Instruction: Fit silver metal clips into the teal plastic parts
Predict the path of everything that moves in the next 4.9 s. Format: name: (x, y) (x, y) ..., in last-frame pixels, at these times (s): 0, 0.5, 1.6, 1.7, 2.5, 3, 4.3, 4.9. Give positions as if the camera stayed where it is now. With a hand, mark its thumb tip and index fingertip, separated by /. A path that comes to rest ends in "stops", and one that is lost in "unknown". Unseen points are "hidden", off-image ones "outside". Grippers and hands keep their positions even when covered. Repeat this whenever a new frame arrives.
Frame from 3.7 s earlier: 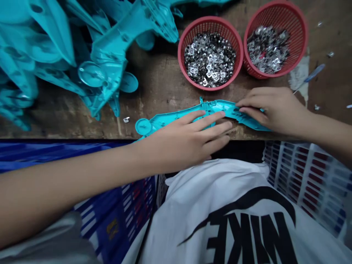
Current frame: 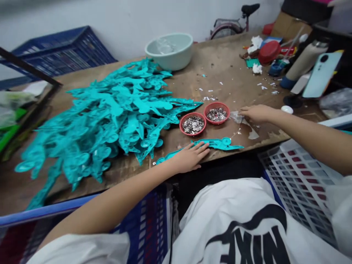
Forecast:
teal bow-shaped plastic part: (199, 145) (201, 146) (202, 146) (202, 146) (203, 147) (201, 146) (205, 149) (205, 149)
thin blue-handled screwdriver: hidden (221, 130) (219, 140) (218, 140) (219, 142) (217, 131) (222, 135) (222, 138)
left hand: (198, 165)/(209, 151) (203, 155)/(206, 142) (205, 157)/(207, 139) (205, 157)/(207, 139) (206, 156)/(208, 141) (205, 156)/(205, 136) (208, 163)/(214, 146) (207, 163)/(214, 146)
right hand: (249, 118)/(238, 118) (228, 132)/(225, 131) (222, 142)/(219, 143) (222, 141)/(219, 142) (221, 146)/(221, 146) (223, 135)/(220, 134) (219, 145)/(217, 142) (220, 146)/(217, 143)

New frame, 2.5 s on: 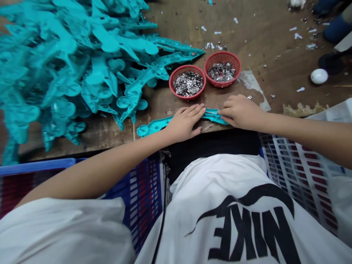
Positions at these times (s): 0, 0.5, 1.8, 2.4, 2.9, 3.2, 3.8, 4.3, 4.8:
thin blue-handled screwdriver: (218, 111) (218, 96) (227, 101) (226, 104) (227, 104) (226, 104) (226, 102) (226, 102) (226, 99)
left hand: (200, 127)/(205, 109) (199, 127)/(202, 102) (202, 135)/(210, 117) stops
right hand: (220, 117)/(219, 117) (225, 103)/(221, 101) (218, 115)/(215, 111) stops

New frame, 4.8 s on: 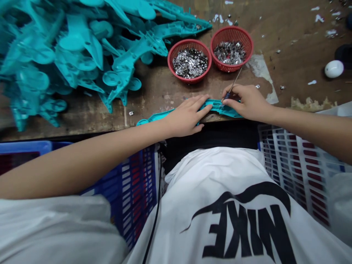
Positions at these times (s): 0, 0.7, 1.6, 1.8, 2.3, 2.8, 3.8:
thin blue-handled screwdriver: (233, 86) (236, 86) (233, 85) (234, 86) (233, 85) (230, 71) (220, 95)
right hand: (222, 103)/(219, 100) (221, 102)/(221, 98) (215, 98)/(216, 97) (214, 99)/(217, 98) (214, 98)/(216, 97) (219, 92)/(217, 85) (219, 118)/(206, 101)

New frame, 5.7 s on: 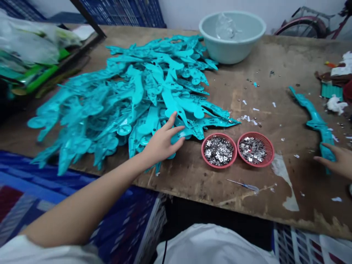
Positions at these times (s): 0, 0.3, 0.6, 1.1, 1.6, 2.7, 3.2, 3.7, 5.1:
teal bow-shaped plastic part: (173, 97) (173, 97) (172, 93) (193, 56) (297, 154) (297, 207) (253, 218) (226, 203) (222, 179)
thin blue-handled screwdriver: (244, 186) (244, 186) (244, 186) (244, 186) (244, 186) hidden (246, 188) (275, 176) (278, 173)
left hand: (183, 138)/(185, 130) (177, 121)/(169, 110) (181, 93)/(176, 92) (214, 70)/(196, 50) (242, 136)/(243, 128) (278, 258)/(282, 256) (209, 211)/(227, 211) (191, 193)/(208, 195) (185, 186)/(203, 179)

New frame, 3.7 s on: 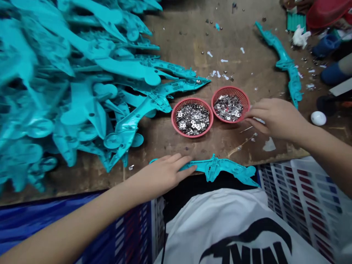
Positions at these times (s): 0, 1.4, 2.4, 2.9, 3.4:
teal bow-shaped plastic part: (212, 167) (204, 147) stops
left hand: (176, 171)/(195, 166) (167, 167)/(185, 154) (178, 145)/(184, 130) (178, 141)/(186, 131) (175, 141)/(187, 130)
right hand: (247, 119)/(242, 122) (234, 106)/(231, 109) (230, 133)/(225, 137) (231, 132)/(225, 136) (227, 135)/(227, 140)

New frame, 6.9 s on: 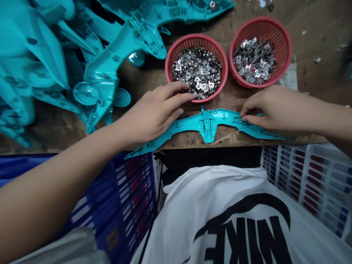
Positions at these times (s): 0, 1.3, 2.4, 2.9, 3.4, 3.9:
teal bow-shaped plastic part: (207, 124) (205, 127) (200, 129) (218, 133) (202, 124) (201, 124)
left hand: (180, 110)/(195, 97) (176, 96)/(185, 83) (184, 102)/(178, 96) (232, 124)/(230, 115) (220, 132)/(222, 124) (219, 130)/(222, 120)
right hand: (242, 118)/(238, 121) (238, 122)/(240, 124) (232, 123)/(225, 122) (236, 120)/(222, 121) (223, 119)/(219, 122) (222, 119)/(218, 119)

